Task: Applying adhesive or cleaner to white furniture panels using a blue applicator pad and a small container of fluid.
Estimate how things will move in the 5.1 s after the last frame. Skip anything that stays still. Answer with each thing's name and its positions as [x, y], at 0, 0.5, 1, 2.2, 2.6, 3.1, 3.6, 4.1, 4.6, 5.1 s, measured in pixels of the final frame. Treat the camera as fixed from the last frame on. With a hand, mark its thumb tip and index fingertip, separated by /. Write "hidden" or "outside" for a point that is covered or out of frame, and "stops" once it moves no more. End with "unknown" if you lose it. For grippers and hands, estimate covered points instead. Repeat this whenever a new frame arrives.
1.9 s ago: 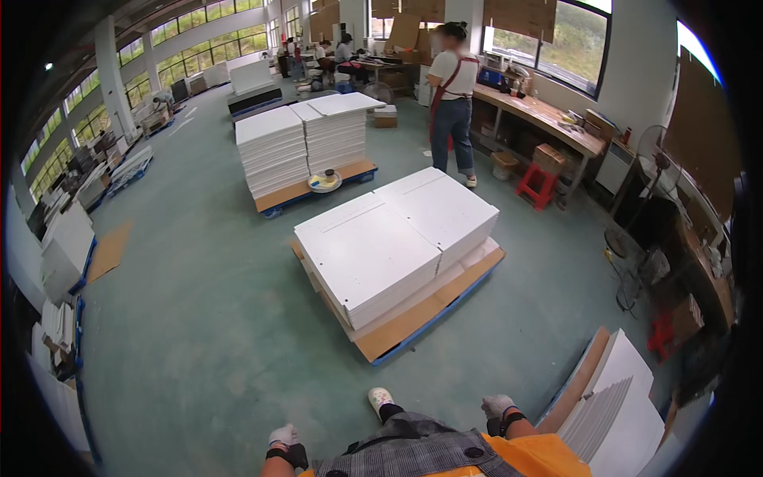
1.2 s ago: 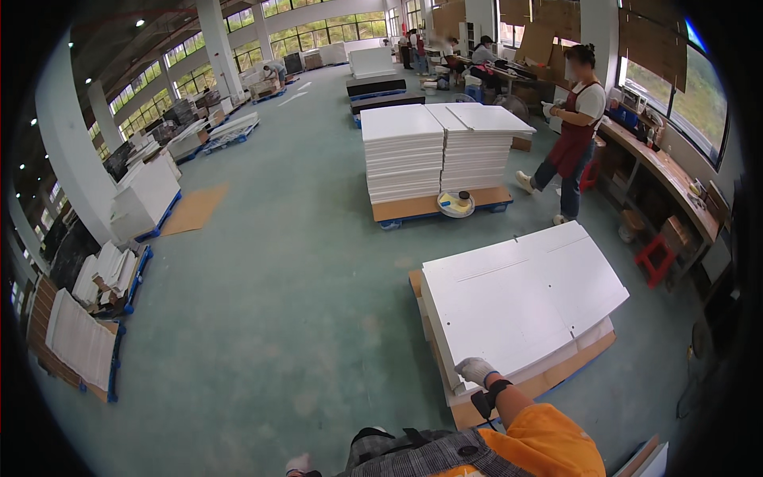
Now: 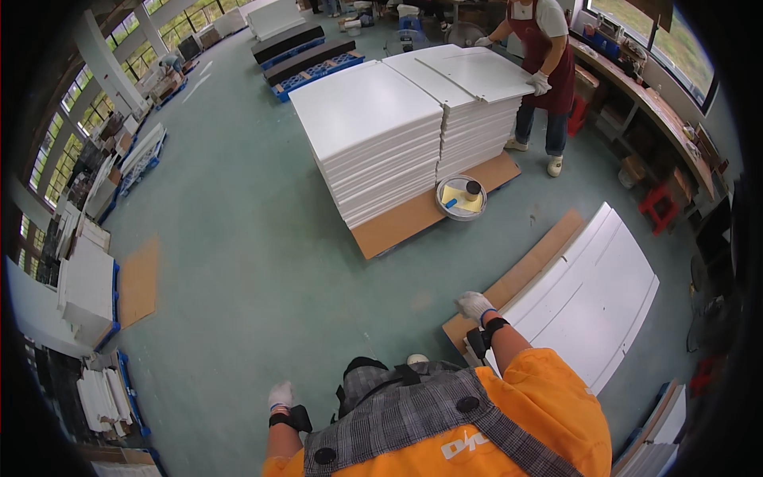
left hand: [286, 385]/[290, 387] [265, 250]/[259, 253] [339, 161]/[332, 147] [344, 169]/[347, 154] [326, 156]/[328, 143] [361, 133]/[370, 123] [373, 107]/[378, 99] [377, 122]/[379, 109] [371, 124]/[378, 111] [364, 116]/[373, 106]
right hand: [458, 311]/[459, 306] [444, 251]/[439, 262] [340, 146]/[345, 137] [377, 141]/[396, 140] [358, 145]/[372, 138] [356, 147]/[370, 142] [353, 146]/[366, 143] [345, 143]/[353, 137] [427, 200]/[434, 206] [449, 206]/[451, 213]

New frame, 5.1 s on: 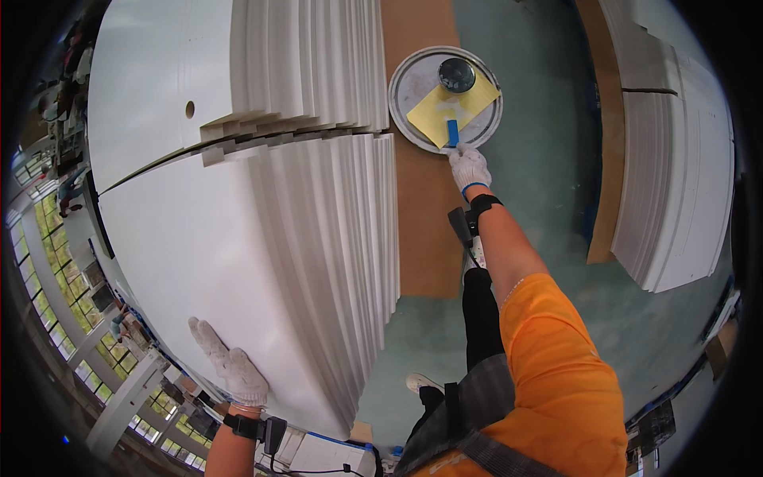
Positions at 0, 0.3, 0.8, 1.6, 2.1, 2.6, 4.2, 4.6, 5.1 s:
blue applicator pad: [453, 132] [451, 131] [446, 133] [362, 145] [265, 132] [260, 126] [287, 117] [285, 116] [442, 88]
left hand: [234, 347]/[203, 317] [226, 353]/[195, 332] [236, 347]/[204, 323] [250, 338]/[215, 314] stops
right hand: [451, 150]/[460, 145] [448, 137]/[463, 136] [447, 145]/[457, 129] [404, 109]/[380, 112] [237, 87]/[310, 89] [272, 97]/[248, 75] [309, 90]/[292, 64] [299, 104]/[268, 68] [455, 74]/[465, 79]

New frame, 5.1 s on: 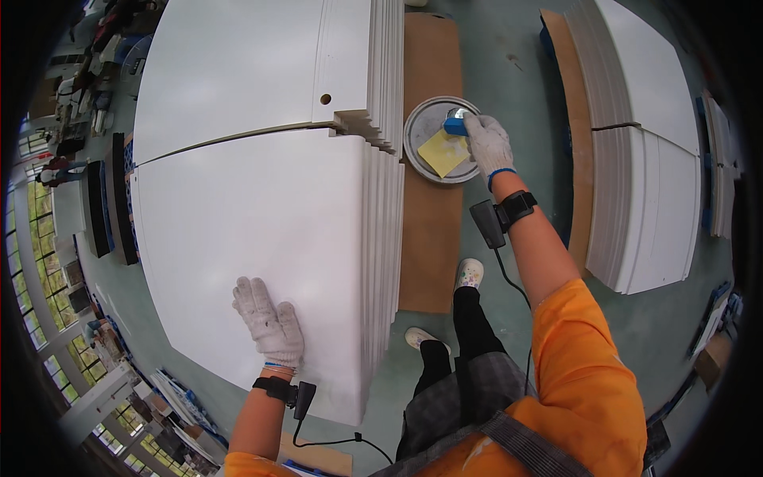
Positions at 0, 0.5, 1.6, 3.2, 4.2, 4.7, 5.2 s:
blue applicator pad: [455, 126] [459, 179] [449, 162] [449, 162] [449, 162] [451, 165] [465, 169]
left hand: [284, 305]/[257, 280] [270, 321]/[249, 287] [280, 305]/[249, 282] [318, 379]/[293, 353] [286, 366]/[247, 347] [298, 370]/[245, 356] [286, 376]/[239, 362]
right hand: [465, 118]/[469, 122] [458, 185]/[466, 183] [413, 284]/[411, 288] [361, 361]/[373, 360] [449, 174]/[459, 175] [449, 172]/[458, 166] [464, 175]/[469, 169]

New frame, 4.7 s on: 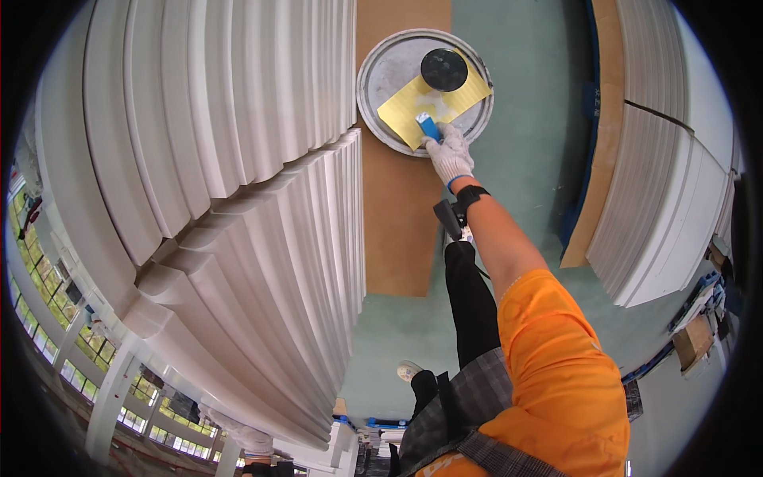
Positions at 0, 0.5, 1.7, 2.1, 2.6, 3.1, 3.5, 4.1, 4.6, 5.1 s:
blue applicator pad: [429, 129] [450, 138] [442, 108] [447, 116] [457, 136] [426, 439] outside [209, 460] [134, 402] [89, 352]
left hand: [258, 407]/[205, 407] [248, 417]/[204, 405] [262, 413]/[207, 411] [260, 416]/[210, 409] [241, 414]/[211, 400] [250, 377]/[214, 370] [307, 466]/[286, 445] [220, 462]/[205, 449] [141, 405]/[132, 392] [91, 356]/[84, 340]
right hand: [426, 138]/[440, 127] [448, 145]/[456, 133] [436, 112]/[449, 103] [443, 120]/[454, 108] [473, 142]/[459, 130] [476, 429]/[429, 413] outside [222, 440]/[230, 440] [127, 344]/[132, 326] [129, 322]/[120, 309]

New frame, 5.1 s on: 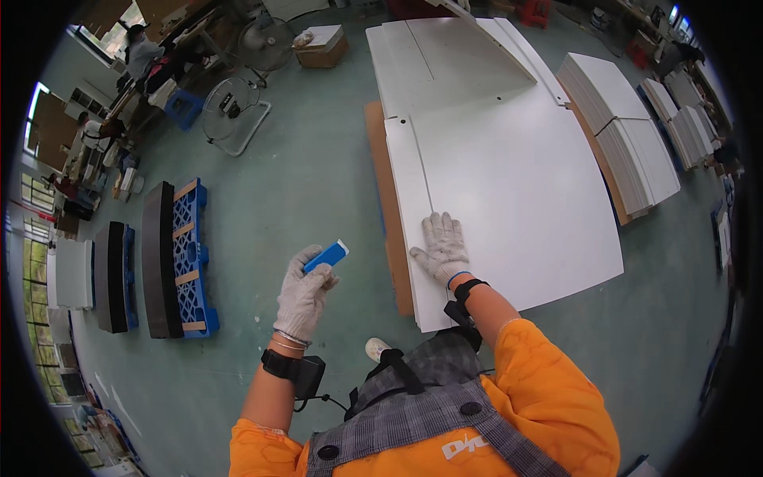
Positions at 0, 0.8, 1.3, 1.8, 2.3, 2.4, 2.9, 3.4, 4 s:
blue applicator pad: [327, 258] [364, 140] [389, 122] [393, 118] stops
left hand: [323, 267]/[315, 248] [359, 136]/[362, 130] [386, 127]/[391, 112] [394, 122]/[396, 109] [402, 118]/[395, 110] stops
right hand: [415, 249]/[428, 217] [431, 248]/[450, 227] [435, 263]/[452, 241] [435, 262]/[452, 246] [433, 261]/[449, 243] stops

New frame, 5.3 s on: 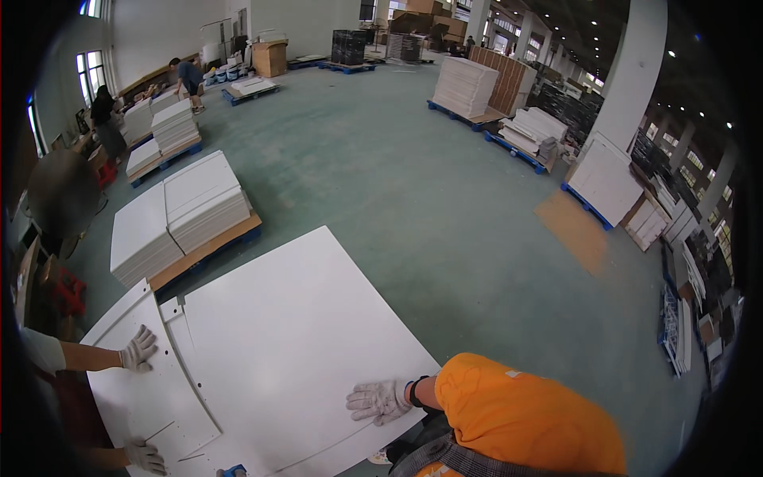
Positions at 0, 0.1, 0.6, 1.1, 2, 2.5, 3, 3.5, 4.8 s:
blue applicator pad: [234, 471] [233, 461] hidden hidden hidden outside outside outside outside
left hand: [239, 471]/[221, 471] [235, 464]/[218, 463] [224, 451]/[209, 451] [225, 457]/[205, 454] outside outside outside outside outside
right hand: [378, 423]/[354, 416] [376, 423]/[352, 416] [374, 424]/[348, 416] [373, 423]/[348, 417] [373, 421]/[351, 414] [380, 416]/[359, 409] stops

